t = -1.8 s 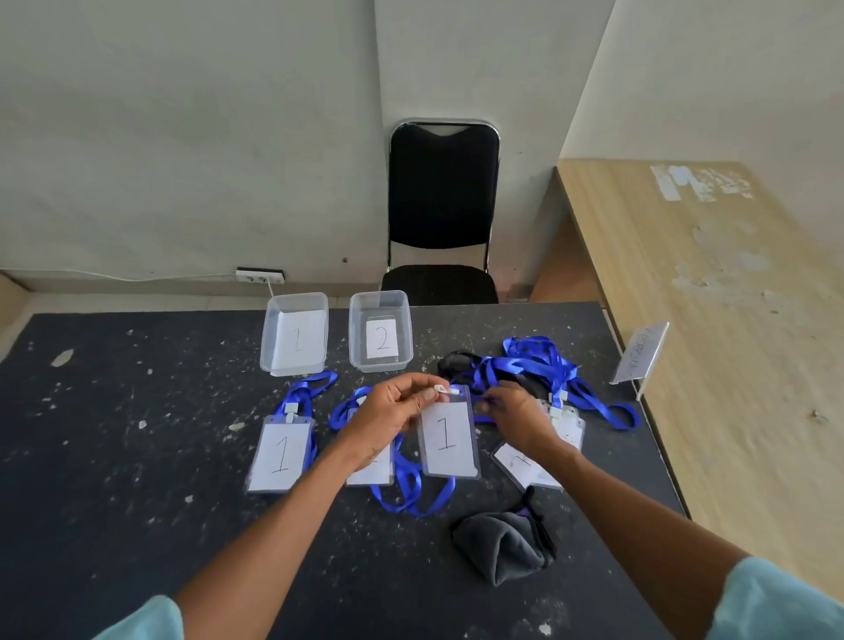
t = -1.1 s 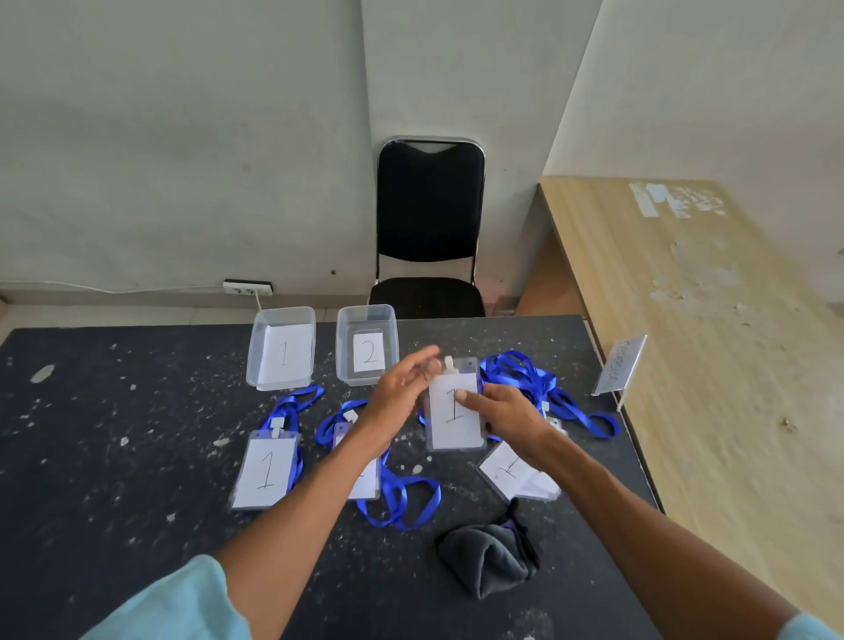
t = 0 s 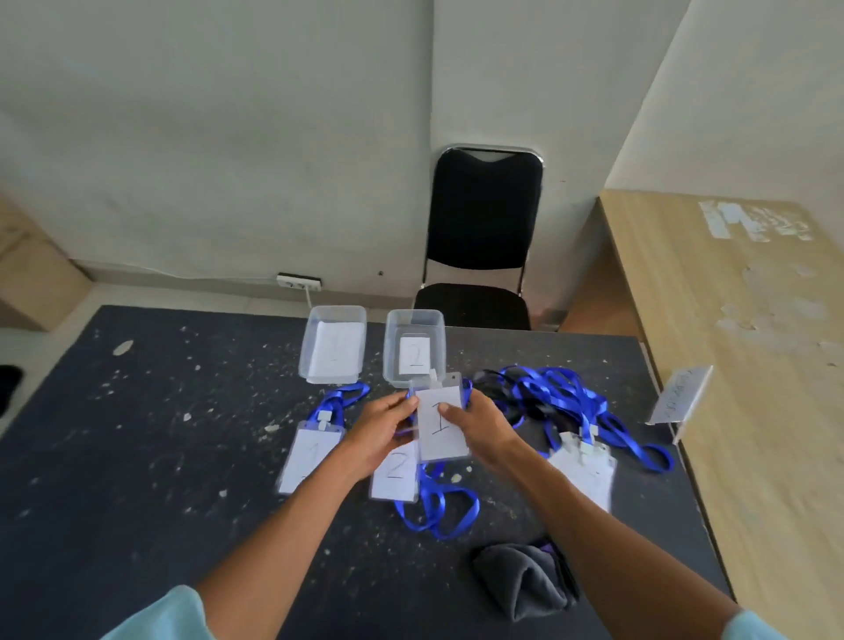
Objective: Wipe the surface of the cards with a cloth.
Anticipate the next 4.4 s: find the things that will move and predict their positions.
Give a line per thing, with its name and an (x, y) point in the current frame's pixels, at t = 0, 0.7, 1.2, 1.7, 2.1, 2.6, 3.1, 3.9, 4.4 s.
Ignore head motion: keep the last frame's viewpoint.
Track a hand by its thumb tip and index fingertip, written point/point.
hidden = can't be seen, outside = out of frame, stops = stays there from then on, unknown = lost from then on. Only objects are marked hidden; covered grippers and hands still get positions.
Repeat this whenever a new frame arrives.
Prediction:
card holder marked 1 with blue lanyard: (440, 420) (315, 446) (317, 457) stops
card holder marked 1 with blue lanyard: (564, 471) (564, 471) (564, 471) (564, 471) (564, 471) (564, 471) (558, 483) (506, 517) (501, 511)
dark gray cloth: (525, 579) (525, 579) (525, 579) (525, 579) (525, 579) (537, 578) (581, 551) (521, 500) (544, 523)
left hand: (416, 401)/(425, 399) (290, 437)/(293, 430) (293, 440)/(289, 431) (289, 432)/(284, 416) (406, 438)/(414, 425) (523, 479)/(525, 466) (530, 467)/(534, 469) (486, 480)/(490, 477) (481, 478)/(486, 476)
right hand: (441, 406)/(437, 402) (327, 442)/(340, 434) (335, 450)/(341, 446) (348, 445)/(349, 440) (436, 447)/(428, 447) (537, 574)/(521, 544) (575, 527)/(564, 504) (517, 504)/(503, 476) (499, 537)/(483, 528)

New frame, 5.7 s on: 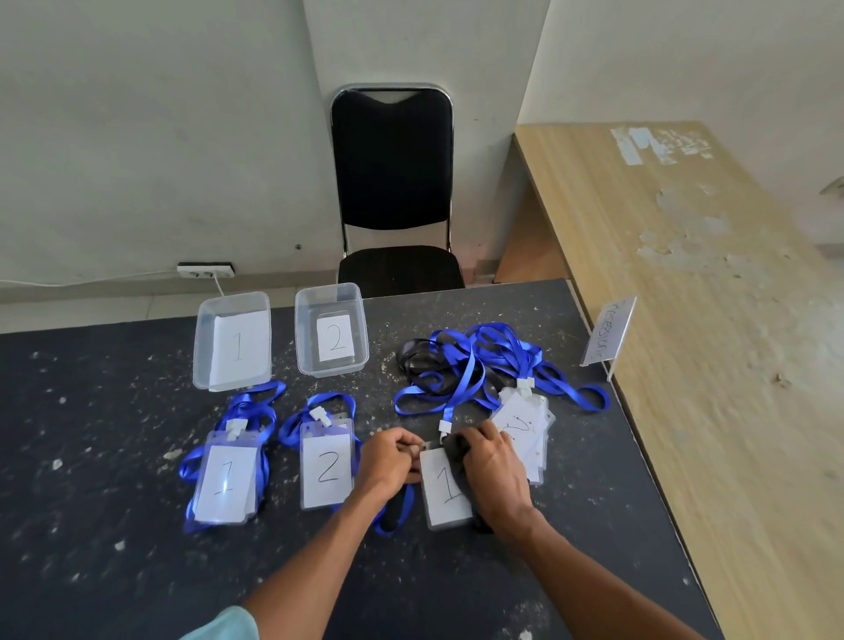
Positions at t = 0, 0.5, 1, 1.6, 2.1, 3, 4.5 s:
card holder marked 1 with blue lanyard: (447, 484) (444, 485) (444, 485) (446, 481) (428, 483) (434, 503) (444, 440)
dark gray cloth: (463, 465) (458, 466) (453, 508) (485, 557) (450, 508) (442, 508) (510, 529)
left hand: (413, 448)/(422, 447) (412, 448)/(420, 448) (414, 449)/(422, 448) (411, 449)/(422, 448) (424, 423)/(441, 442) (419, 458)/(430, 448) (437, 396)/(445, 386)
right hand: (477, 449)/(460, 433) (450, 456)/(453, 443) (449, 512)/(422, 491) (471, 518)/(449, 499) (455, 479)/(440, 449) (441, 487)/(414, 468) (456, 429)/(446, 422)

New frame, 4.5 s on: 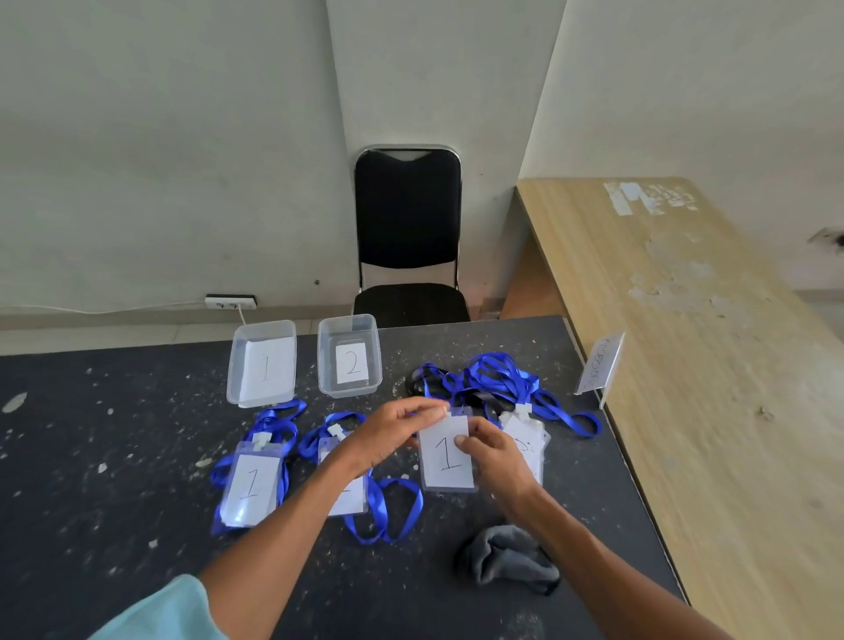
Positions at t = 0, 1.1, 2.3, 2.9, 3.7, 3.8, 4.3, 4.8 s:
card holder marked 1 with blue lanyard: (447, 451) (414, 381) (333, 485) (335, 477) (244, 483) (244, 490) stops
left hand: (441, 409)/(449, 402) (407, 350)/(403, 343) (325, 462)/(311, 453) (330, 451)/(321, 438) (231, 453)/(232, 445) (232, 460)/(231, 454) stops
right hand: (458, 441)/(449, 435) (446, 358)/(433, 364) (361, 463)/(363, 463) (361, 452)/(364, 455) (281, 461)/(279, 459) (285, 467)/(281, 465) (312, 479)/(305, 459) (280, 430)/(263, 408)

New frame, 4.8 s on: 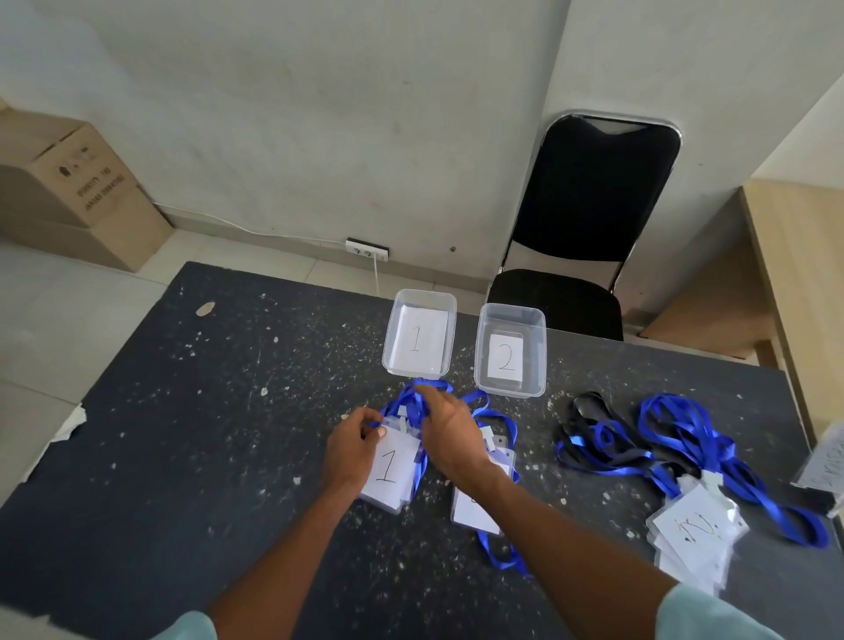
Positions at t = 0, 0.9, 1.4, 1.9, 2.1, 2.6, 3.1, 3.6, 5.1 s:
card holder marked 2 with blue lanyard: (695, 525) (695, 525) (695, 525) (695, 525) (695, 525) (673, 524) (628, 535) (612, 550) (613, 549)
dark gray cloth: outside outside outside outside outside outside outside (657, 567) (669, 611)
card holder marked 2 with blue lanyard: (481, 492) (490, 488) (510, 486) (503, 488) stops
left hand: (378, 426)/(381, 422) (441, 464)/(447, 448) (440, 461)/(443, 443) (597, 491)/(605, 483) (655, 510)/(655, 493) (659, 510)/(663, 517) (616, 526)/(616, 512) (600, 519)/(606, 511) (591, 511)/(602, 515)
right hand: (435, 416)/(420, 387) (462, 506)/(454, 484) (492, 485)/(480, 460) (640, 520)/(638, 492) (721, 554)/(738, 518) (710, 565)/(721, 517) outside/(639, 634) (646, 538)/(636, 510) (663, 597)/(639, 580)

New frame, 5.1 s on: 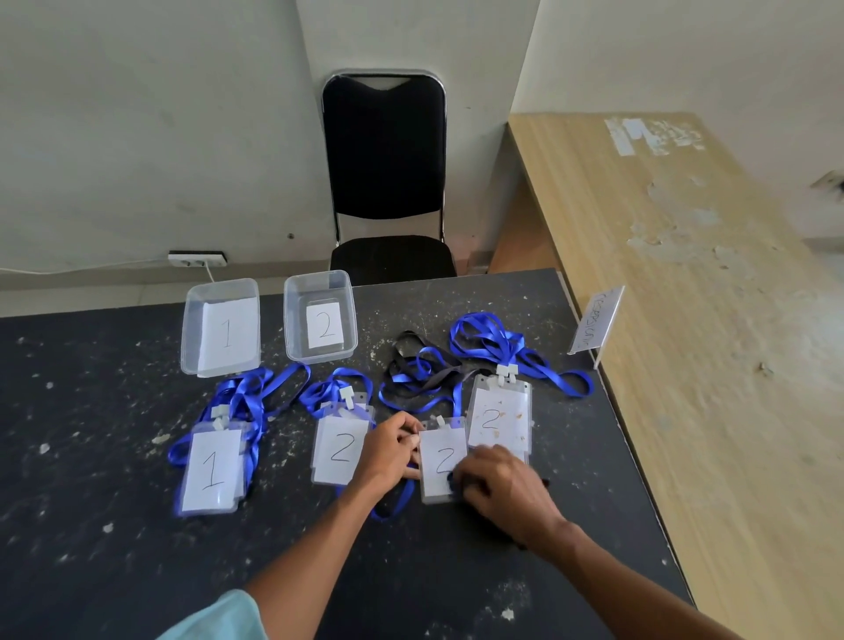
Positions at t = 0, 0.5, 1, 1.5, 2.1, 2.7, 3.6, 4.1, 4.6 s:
dark gray cloth: (472, 491) (477, 499) (469, 528) (469, 482) (461, 488) (467, 490) (465, 490) (489, 496) (471, 476)
left hand: (414, 436)/(421, 435) (412, 437)/(420, 436) (415, 435)/(423, 435) (413, 436)/(422, 437) (432, 404)/(442, 427) (408, 438)/(420, 432) (415, 435)/(425, 423) (412, 433)/(431, 421) (414, 431)/(433, 421)
right hand: (470, 482)/(453, 476) (474, 484)/(456, 471) (447, 486)/(425, 472) (475, 447)/(462, 429) (468, 451)/(444, 432) (471, 447)/(468, 433) (480, 452)/(472, 437) (482, 458)/(458, 444) (474, 433)/(457, 418)

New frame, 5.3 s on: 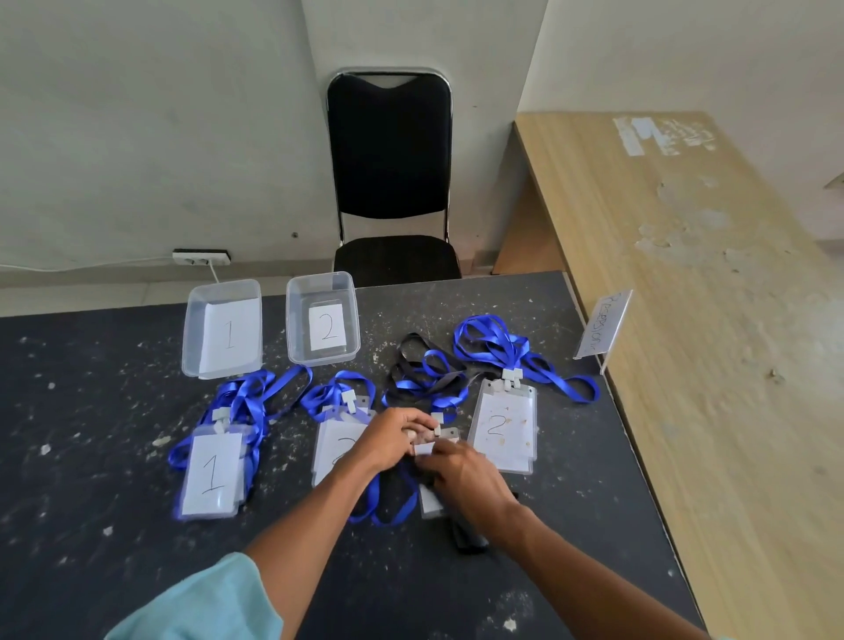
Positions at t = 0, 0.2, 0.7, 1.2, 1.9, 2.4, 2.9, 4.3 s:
card holder marked 2 with blue lanyard: (435, 474) (440, 471) (445, 451) (446, 394) (403, 376) (383, 372) (327, 412) (339, 443)
dark gray cloth: (467, 520) (482, 545) (497, 551) stops
left hand: (411, 437)/(435, 432) (414, 436)/(436, 432) (417, 387)/(434, 385) (435, 378)/(441, 370) (396, 357)/(398, 358) (375, 359)/(381, 355) (323, 398)/(330, 394) (406, 406)/(409, 398)
right hand: (433, 473)/(413, 464) (451, 518)/(429, 506) (464, 437)/(451, 433) (484, 373)/(466, 359) (457, 366)/(433, 367) (437, 359)/(412, 351) (373, 414)/(373, 433) (455, 433)/(458, 437)

